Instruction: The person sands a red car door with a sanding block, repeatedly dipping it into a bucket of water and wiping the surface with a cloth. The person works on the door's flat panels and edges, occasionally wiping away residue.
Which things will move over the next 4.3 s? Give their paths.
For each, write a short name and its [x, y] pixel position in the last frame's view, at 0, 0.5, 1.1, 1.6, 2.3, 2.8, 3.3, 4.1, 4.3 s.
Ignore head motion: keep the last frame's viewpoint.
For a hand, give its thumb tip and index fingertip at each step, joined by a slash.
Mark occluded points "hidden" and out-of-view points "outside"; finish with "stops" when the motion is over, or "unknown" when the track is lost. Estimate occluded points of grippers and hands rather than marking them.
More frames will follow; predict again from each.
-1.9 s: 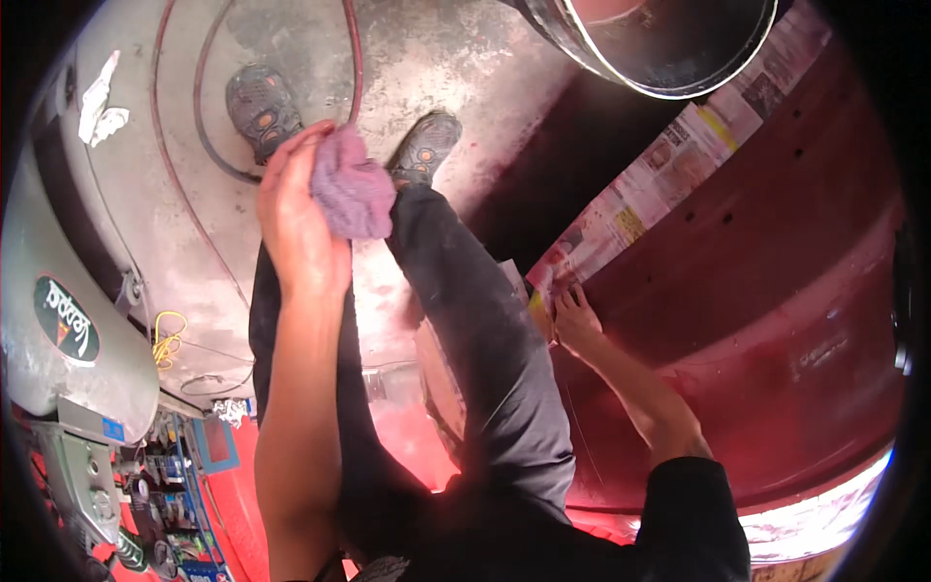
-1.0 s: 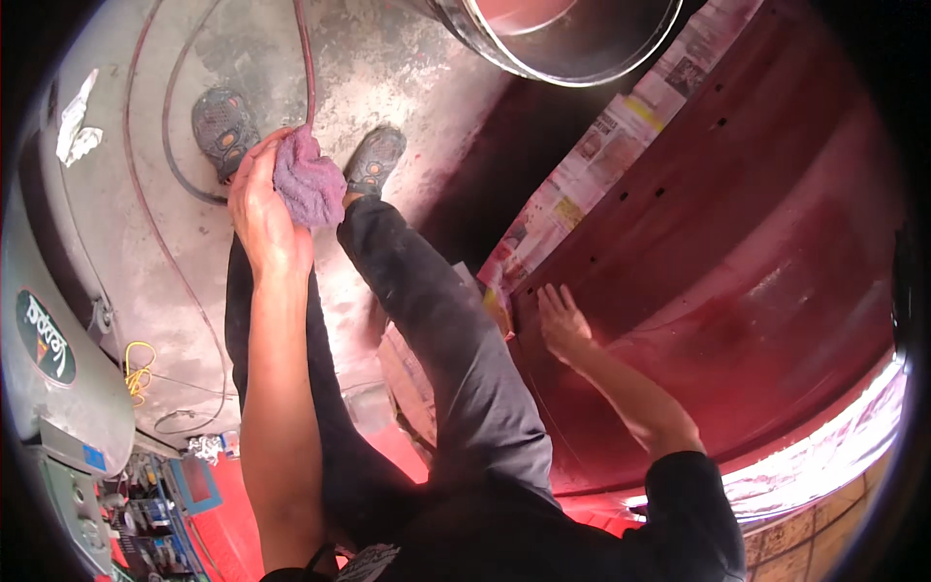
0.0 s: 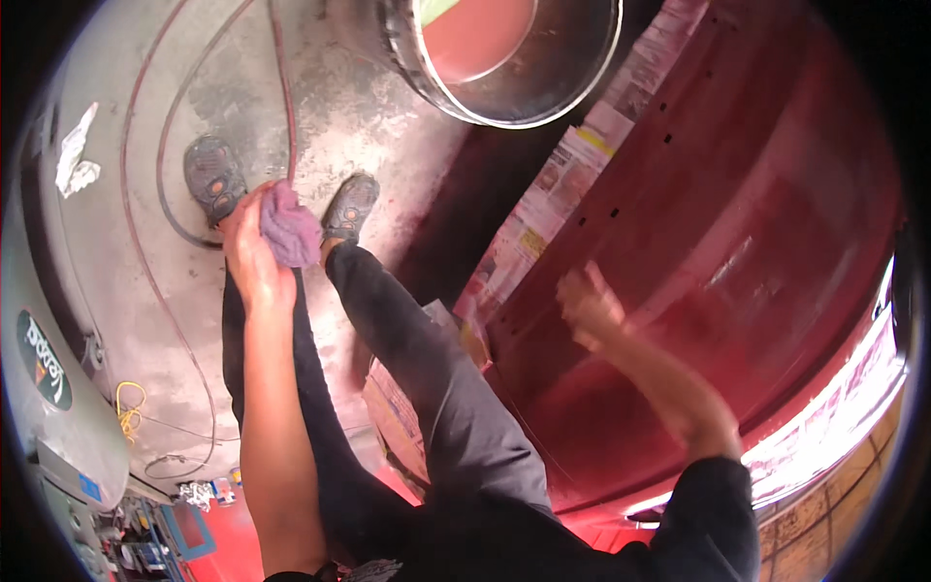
sanding block with dark sandpaper: [579, 285] [615, 241] [614, 236] [561, 303] [538, 330] [532, 324] [515, 389] [720, 177] [622, 277]
right hand: [583, 306]/[577, 281] [608, 273]/[601, 251] [604, 273]/[598, 257] [550, 336]/[548, 319] [541, 352]/[530, 333] [522, 358]/[518, 334] [513, 413]/[507, 388] [700, 188]/[710, 158] [607, 298]/[614, 266]

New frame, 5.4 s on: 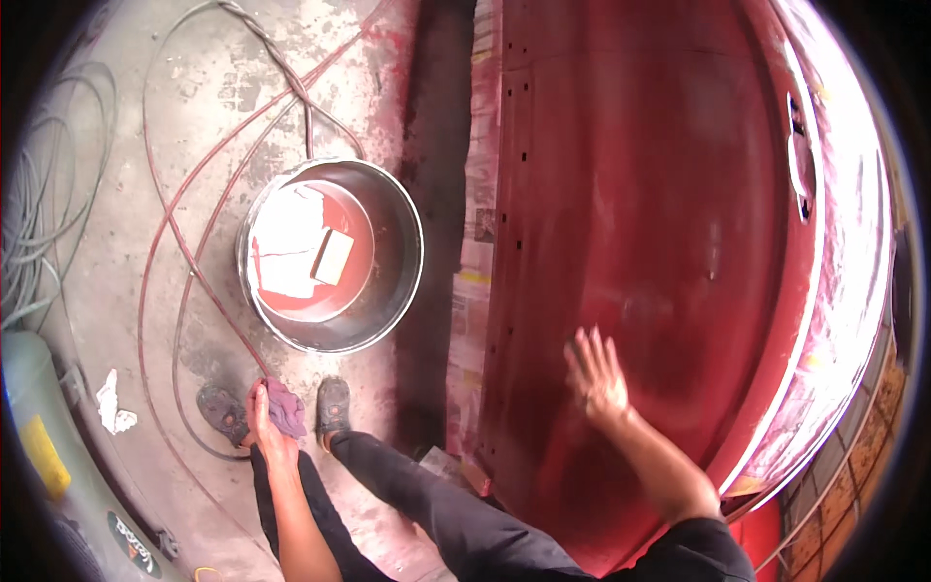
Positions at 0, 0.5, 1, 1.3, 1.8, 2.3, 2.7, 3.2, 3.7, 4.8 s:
purple cloth: [285, 409] [282, 418] [256, 229] [401, 289] [730, 413] [795, 264] [792, 114] [772, 48] [796, 244] [644, 528]
sanding block with dark sandpaper: [585, 354] [588, 302] [466, 423] [493, 466] [703, 456] [728, 444] [721, 450] [719, 452] [732, 436] [570, 565]
left hand: [257, 387]/[261, 377] [260, 392]/[268, 383] [285, 250]/[278, 222] [274, 292]/[274, 283] [726, 420]/[735, 397] [786, 289]/[795, 267] [793, 134]/[791, 115] [775, 64]/[768, 39] [779, 275]/[792, 253] [631, 535]/[639, 536]
right hand: [573, 365]/[574, 332] [575, 322]/[576, 289] [480, 435]/[473, 419] [503, 473]/[493, 463] [707, 475]/[700, 459] [734, 452]/[729, 440] [734, 456]/[721, 450] [735, 456]/[722, 452] [739, 442]/[730, 436] [578, 569]/[567, 564]

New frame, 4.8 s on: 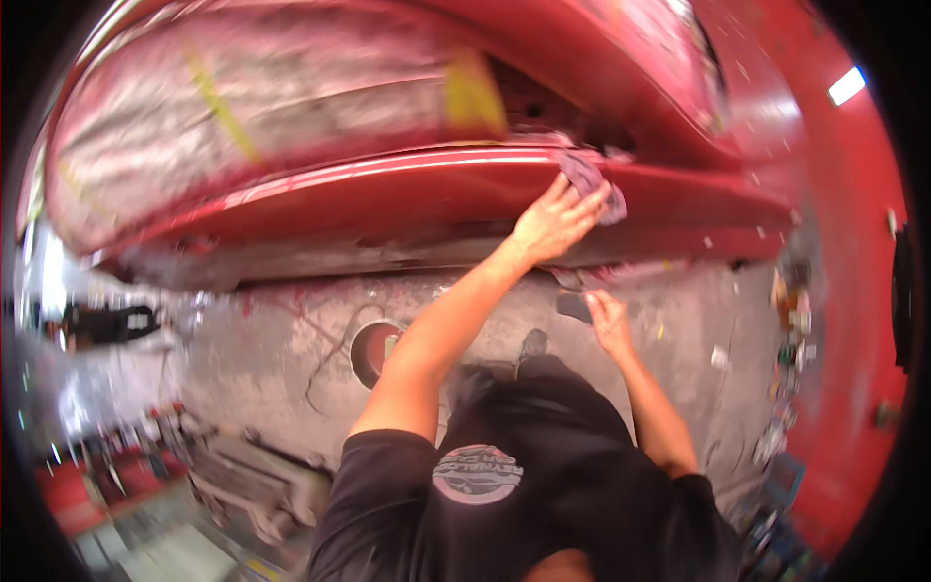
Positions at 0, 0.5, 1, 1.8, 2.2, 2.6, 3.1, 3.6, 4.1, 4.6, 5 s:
purple cloth: [594, 189] [323, 210] [211, 241] [192, 253] [189, 264] [246, 246] [486, 231] [592, 224] [373, 236] [219, 245] [293, 264]
sanding block with dark sandpaper: [576, 306] [464, 201] [421, 193] [444, 185] [429, 192] [420, 189] [461, 202] [529, 201] [327, 228] [335, 218] [350, 212]
left hand: [579, 227]/[601, 203] [357, 209]/[319, 204] [220, 233]/[208, 238] [197, 248]/[201, 250] [190, 252]/[190, 257] [255, 240]/[246, 246] [503, 213]/[483, 230] [593, 215]/[595, 215] [377, 232]/[368, 235] [222, 251]/[220, 252] [293, 270]/[293, 270]
right hand: [591, 297]/[588, 297] [471, 179]/[471, 182] [416, 164]/[436, 176] [440, 156]/[464, 173] [423, 160]/[443, 173] [417, 163]/[432, 175] [465, 162]/[458, 174] [541, 173]/[531, 181] [357, 219]/[331, 222] [355, 212]/[324, 218] [364, 208]/[336, 213]

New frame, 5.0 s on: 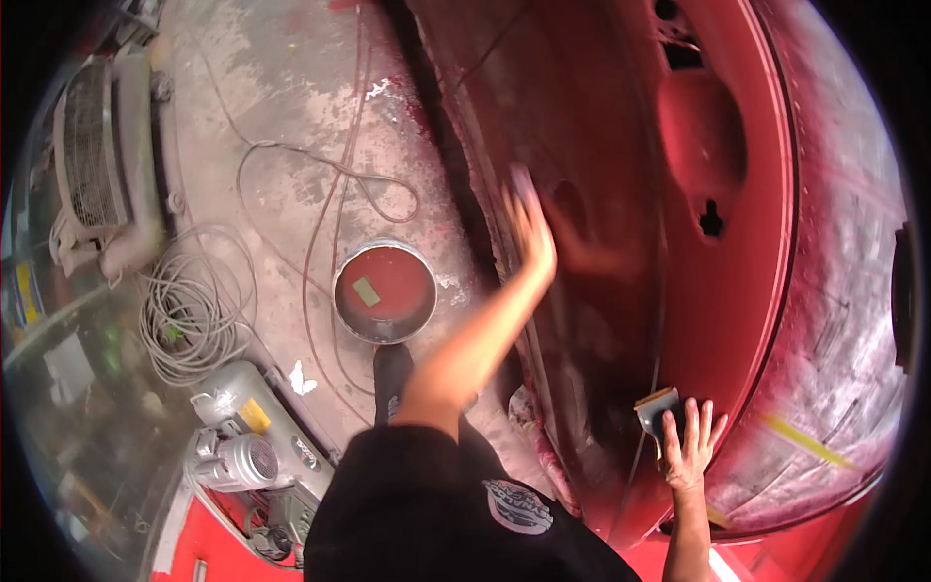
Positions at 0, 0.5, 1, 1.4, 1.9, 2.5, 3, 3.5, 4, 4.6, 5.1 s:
purple cloth: [521, 185] [469, 99] [455, 105] [478, 203] [504, 315] [440, 349] [390, 307] [420, 247] [527, 70] hidden hidden
sanding block with dark sandpaper: [659, 415] [670, 424] [682, 443] [679, 431] [658, 386] [669, 397] [421, 341] [428, 346] [710, 57] [718, 84] [726, 87]
left hand: [517, 194]/[502, 173] [485, 112]/[466, 99] [453, 102]/[451, 100] [481, 201]/[484, 199] [504, 301]/[509, 313] [450, 326]/[448, 314] [390, 314]/[392, 298] [400, 305]/[401, 298] [533, 109]/[528, 71] unknown
right hand: [659, 426]/[663, 407] [666, 435]/[672, 417] [662, 468]/[677, 435] [671, 450]/[682, 423] [659, 411]/[665, 396] [672, 418]/[684, 407] [430, 345]/[430, 336] [429, 357]/[431, 348] [699, 123]/[697, 59] [705, 115]/[696, 59] [707, 117]/[699, 60]

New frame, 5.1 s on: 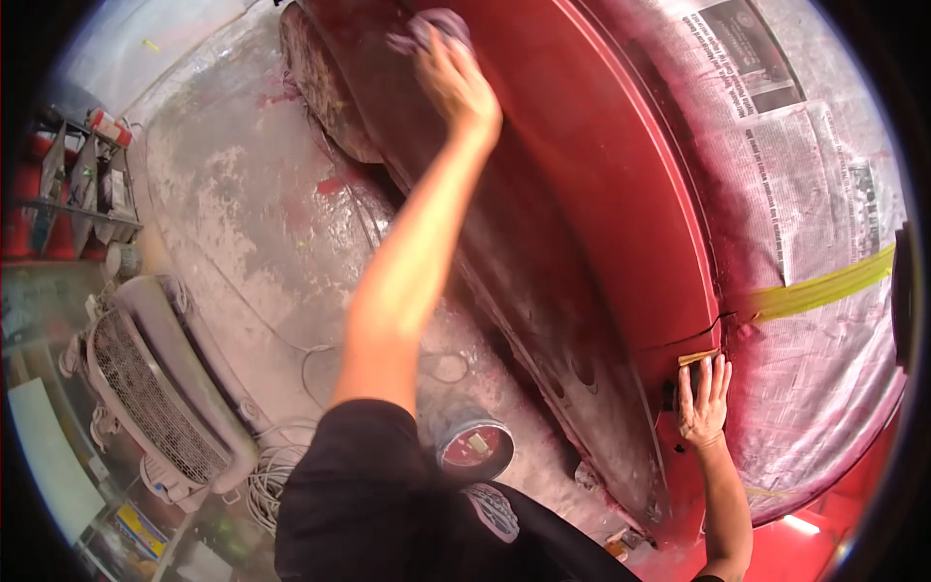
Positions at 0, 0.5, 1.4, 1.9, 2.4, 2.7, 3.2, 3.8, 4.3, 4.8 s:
purple cloth: [432, 33] [589, 279] [537, 306] [516, 317] [411, 204] [499, 343] [591, 416] [692, 494] [685, 491] [683, 488]
sanding block with dark sandpaper: [698, 372] [704, 370] [703, 413] [717, 395] [734, 414] [717, 389] [649, 432] [481, 569] [483, 537] [502, 552]
left hand: [461, 51]/[431, 28] [613, 309]/[611, 275] outside [524, 312]/[506, 303] [411, 202]/[416, 198] [489, 317]/[499, 319] [520, 436]/[517, 428] [676, 491]/[679, 496] stops
right hand: [684, 389]/[685, 367] [691, 388]/[692, 366] [691, 421]/[694, 404] [701, 403]/[705, 385] [720, 421]/[738, 401] [707, 396]/[717, 374] [617, 458]/[639, 446] [488, 567]/[484, 562] [490, 538]/[486, 532] [508, 555]/[503, 549]

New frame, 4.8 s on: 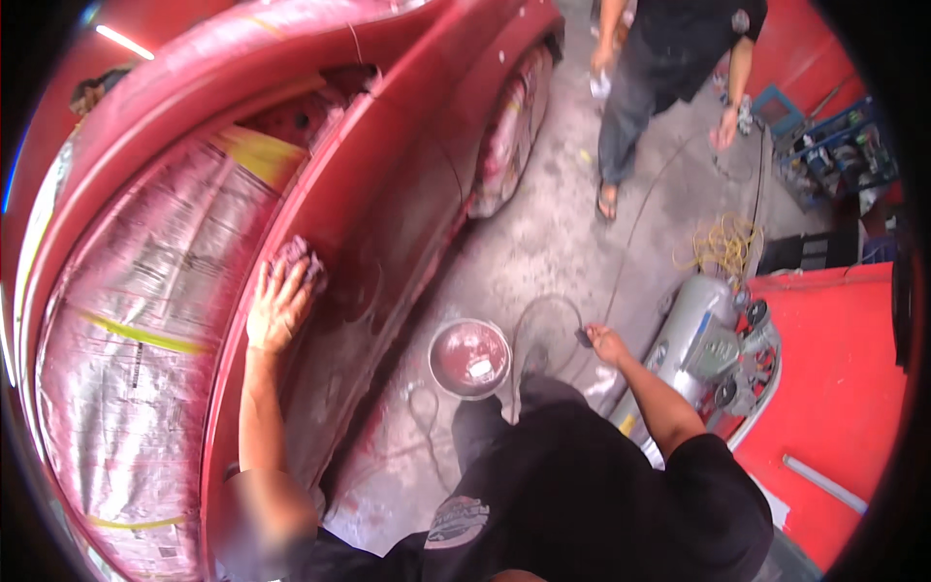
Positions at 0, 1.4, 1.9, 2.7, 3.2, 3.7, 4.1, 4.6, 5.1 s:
purple cloth: [298, 266] [392, 120] [444, 160] [508, 213] [487, 288] [487, 261] [370, 145] [372, 147] [361, 157]
sanding block with dark sandpaper: [585, 338] [519, 234] [492, 161] [521, 231] [520, 272] [513, 275] [483, 56] [497, 18] [486, 23]
left hand: [309, 297]/[313, 274] [398, 148]/[414, 129] [467, 150]/[472, 149] [521, 215]/[519, 208] [492, 292]/[488, 283] [495, 269]/[492, 267] [381, 175]/[392, 157] [358, 181]/[373, 167] [351, 189]/[366, 175]
right hand: [587, 330]/[585, 329] [534, 227]/[528, 219] [509, 144]/[496, 141] [522, 219]/[519, 215] [509, 279]/[514, 262] [510, 270]/[508, 264] [471, 62]/[482, 49] [464, 23]/[485, 15] [460, 26]/[482, 18]

